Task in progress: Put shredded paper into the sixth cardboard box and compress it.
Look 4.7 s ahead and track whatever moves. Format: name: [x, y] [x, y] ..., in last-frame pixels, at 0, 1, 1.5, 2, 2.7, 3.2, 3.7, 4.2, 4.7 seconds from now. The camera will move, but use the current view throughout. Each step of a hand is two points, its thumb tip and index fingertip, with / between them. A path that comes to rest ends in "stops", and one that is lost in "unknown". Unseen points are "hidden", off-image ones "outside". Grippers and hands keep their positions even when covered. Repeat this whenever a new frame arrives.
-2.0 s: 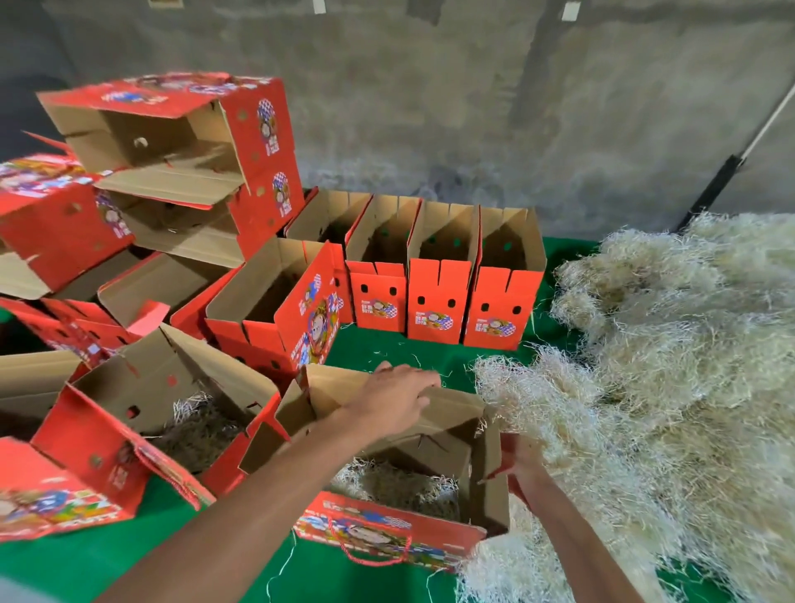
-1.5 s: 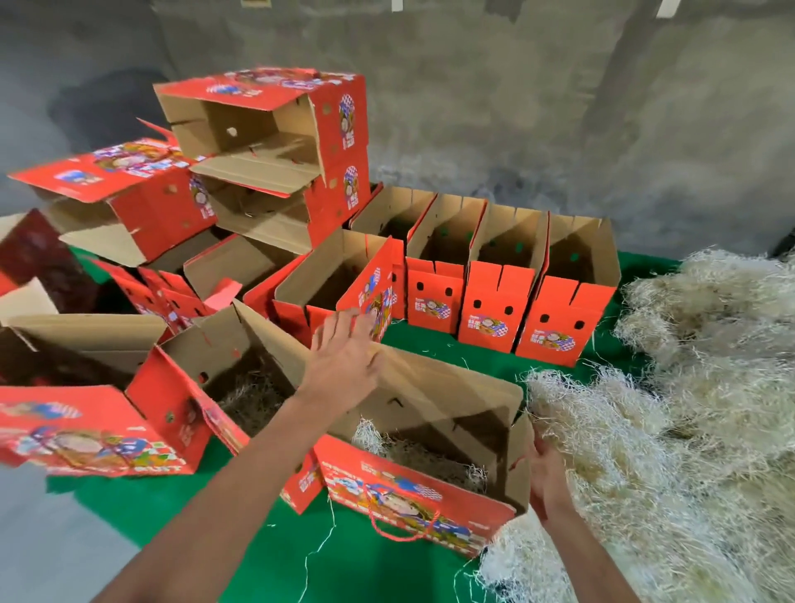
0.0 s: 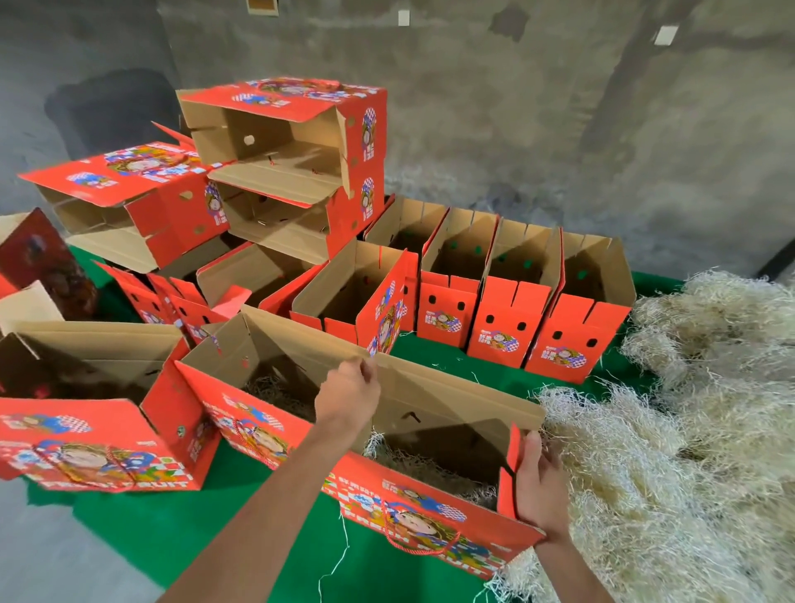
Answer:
red cardboard gift box with shredded paper: [435, 466] [424, 450] [414, 440] [421, 447] [390, 432] [367, 426] [357, 421] [321, 410] [273, 392]
red cardboard gift box with shredded paper: [267, 392] [259, 392] [264, 385] [263, 388] [251, 381] [210, 362] [198, 361] [177, 348] [138, 335]
red cardboard gift box: [102, 408] [102, 408] [102, 408] [102, 408] [98, 404] [47, 445] [15, 569] stops
left hand: [370, 363]/[369, 378] [279, 300]/[242, 298] [233, 298]/[212, 308] [234, 289]/[221, 294] [281, 279]/[259, 297] [319, 300]/[308, 287] [341, 318]/[340, 306] [342, 312]/[333, 299] [349, 310]/[343, 302]
right hand: [537, 431]/[504, 454] [509, 415]/[490, 446] [509, 410]/[496, 448] [518, 397]/[499, 434] [481, 407]/[458, 430] [453, 399]/[447, 417] [446, 390]/[434, 412] [413, 384]/[400, 408] [366, 368]/[359, 391]

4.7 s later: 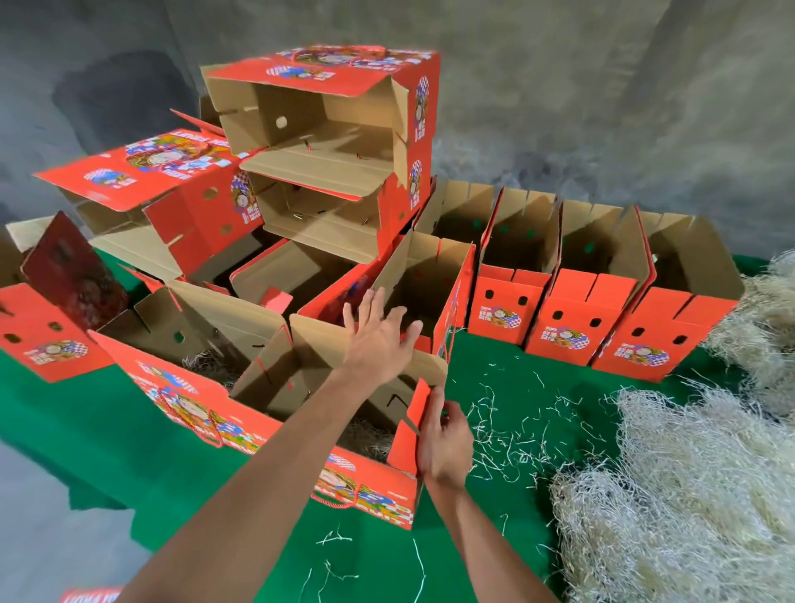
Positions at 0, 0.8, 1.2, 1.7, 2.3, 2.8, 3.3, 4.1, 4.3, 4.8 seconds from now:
red cardboard gift box with shredded paper: [342, 420] [314, 412] [318, 418] [315, 419] [303, 428] [269, 413] [244, 398] [230, 385] stops
red cardboard gift box with shredded paper: [189, 363] [164, 357] [168, 357] [157, 352] [152, 354] [133, 343] [137, 329] stops
red cardboard gift box with rope handle: [422, 296] [422, 296] [422, 296] [422, 296] [422, 296] [422, 296] [403, 319] [449, 343] [469, 378] [501, 443]
left hand: [416, 319]/[404, 307] [432, 326]/[421, 336] [352, 291]/[323, 280] [312, 307]/[284, 319] [323, 311]/[294, 323] [342, 306]/[333, 300] [366, 317]/[359, 306] [427, 326]/[413, 310] [416, 369]/[415, 364] [402, 388]/[410, 381]
right hand: [441, 386]/[429, 409] [414, 390]/[407, 412] [415, 386]/[408, 410] [412, 391]/[405, 408] [403, 397]/[395, 411] [374, 388]/[374, 399] [350, 375]/[353, 383] [506, 342]/[496, 357] [538, 356]/[524, 373] [596, 356]/[570, 372]

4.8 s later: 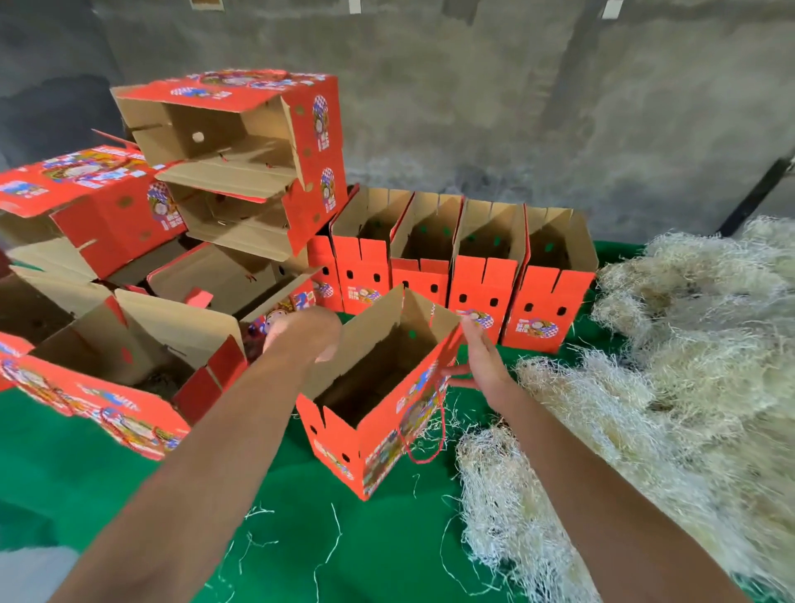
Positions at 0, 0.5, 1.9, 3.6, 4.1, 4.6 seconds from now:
red cardboard gift box with rope handle: [379, 392] [361, 421] [346, 426] stops
bunch of shredded paper: hidden hidden [476, 259] [360, 293] [382, 288] [360, 300]
left hand: [302, 358]/[308, 351] [435, 353]/[424, 368] [423, 289]/[444, 325] [341, 281]/[363, 286] [368, 301]/[370, 283] unknown
right hand: [463, 317]/[452, 336] [467, 402]/[457, 412] [508, 204]/[518, 216] [382, 264]/[391, 253] [384, 276]/[386, 270] [435, 260]/[415, 304]

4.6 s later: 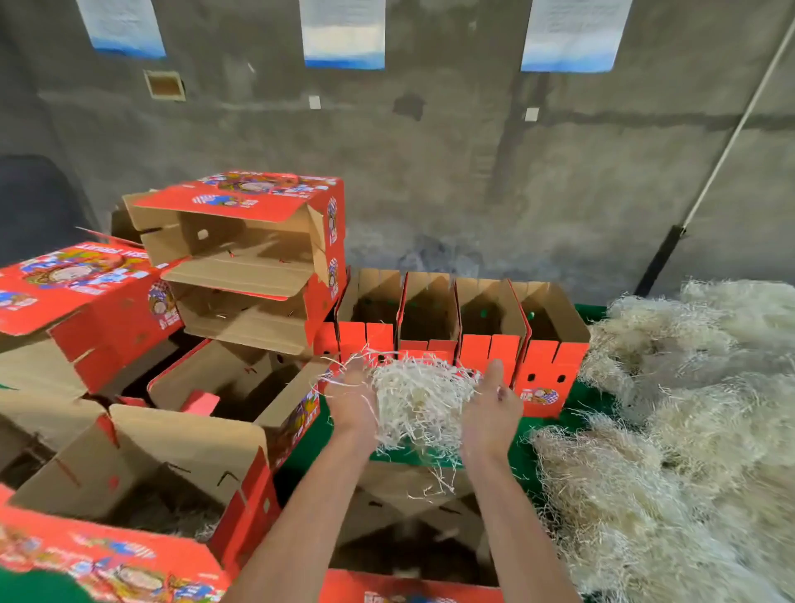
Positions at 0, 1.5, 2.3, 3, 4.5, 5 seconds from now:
bunch of shredded paper: [420, 404] [414, 389] [426, 394] [414, 397] [403, 443] [412, 439]
right hand: [492, 360]/[477, 404] [436, 345]/[422, 356] [436, 369]/[447, 354] [440, 377]/[442, 399] [426, 393]/[448, 436] [438, 378]/[453, 428]

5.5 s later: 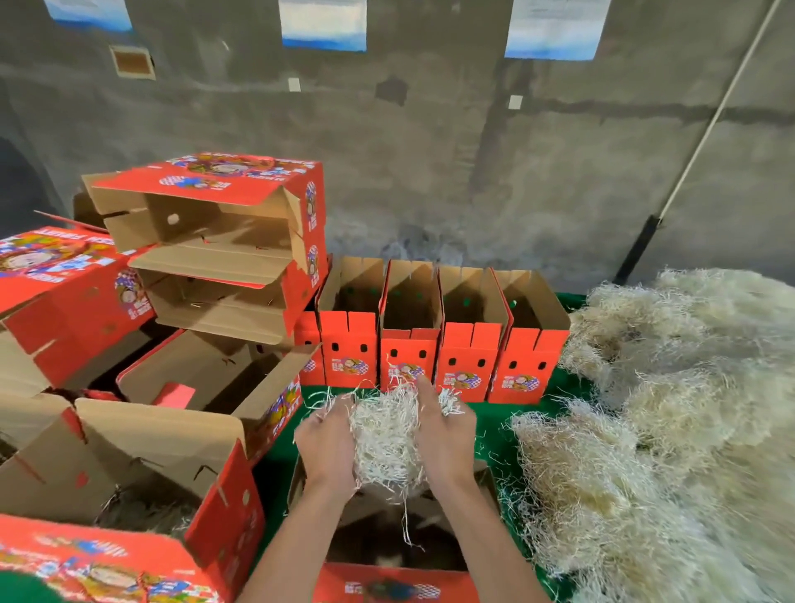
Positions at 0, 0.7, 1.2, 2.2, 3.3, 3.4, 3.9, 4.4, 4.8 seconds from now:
bunch of shredded paper: [388, 438] [409, 442] [381, 453] [409, 376] [420, 435] [419, 436] [404, 439] [416, 475] [402, 445]
left hand: [352, 401]/[331, 430] [367, 416]/[367, 422] [336, 400]/[326, 429] [411, 393]/[375, 367] [369, 384]/[371, 410] [366, 383]/[364, 413] [308, 373]/[305, 403] [411, 392]/[405, 392] [352, 366]/[349, 389]
right hand: [416, 380]/[431, 421] [441, 380]/[458, 429] [421, 414]/[446, 479] [426, 364]/[425, 381] [474, 382]/[471, 433] [480, 386]/[474, 432] [493, 387]/[493, 437] [427, 371]/[420, 394] [459, 360]/[455, 412]

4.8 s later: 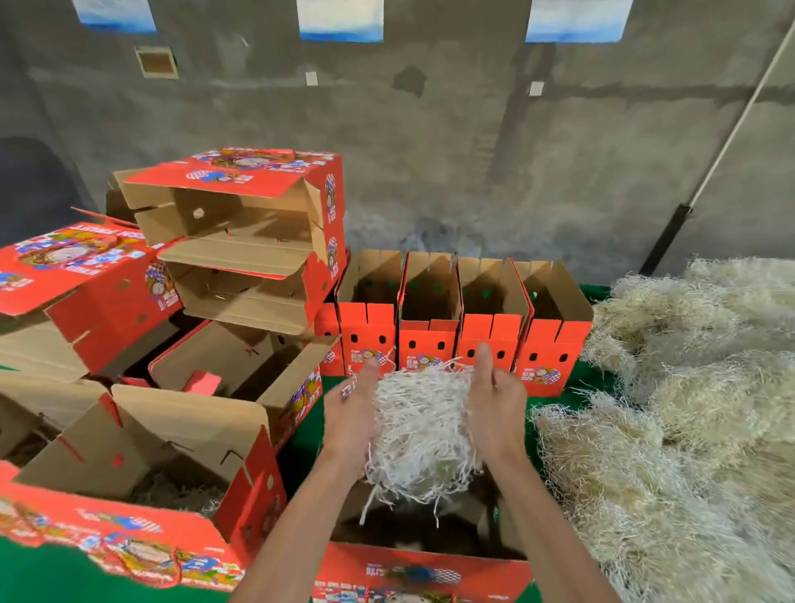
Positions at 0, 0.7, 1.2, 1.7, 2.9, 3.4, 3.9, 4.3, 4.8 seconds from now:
bunch of shredded paper: [422, 433] [422, 462] [413, 500] [416, 543] [411, 557] [402, 579] [395, 576] [395, 573] [402, 570]
left hand: [372, 355]/[369, 377] [356, 380]/[388, 393] [386, 480]/[362, 446] [331, 538]/[333, 491] [371, 555]/[363, 554] [352, 571]/[359, 553] [379, 545]/[380, 550] [348, 577]/[370, 535] [364, 544]/[367, 533]
right hand: [480, 349]/[475, 401] [481, 392]/[473, 421] [447, 482]/[450, 492] [492, 538]/[486, 524] [437, 561]/[425, 538] [450, 547]/[449, 543] [417, 543]/[416, 545] [437, 573]/[417, 537] [456, 575]/[456, 555]

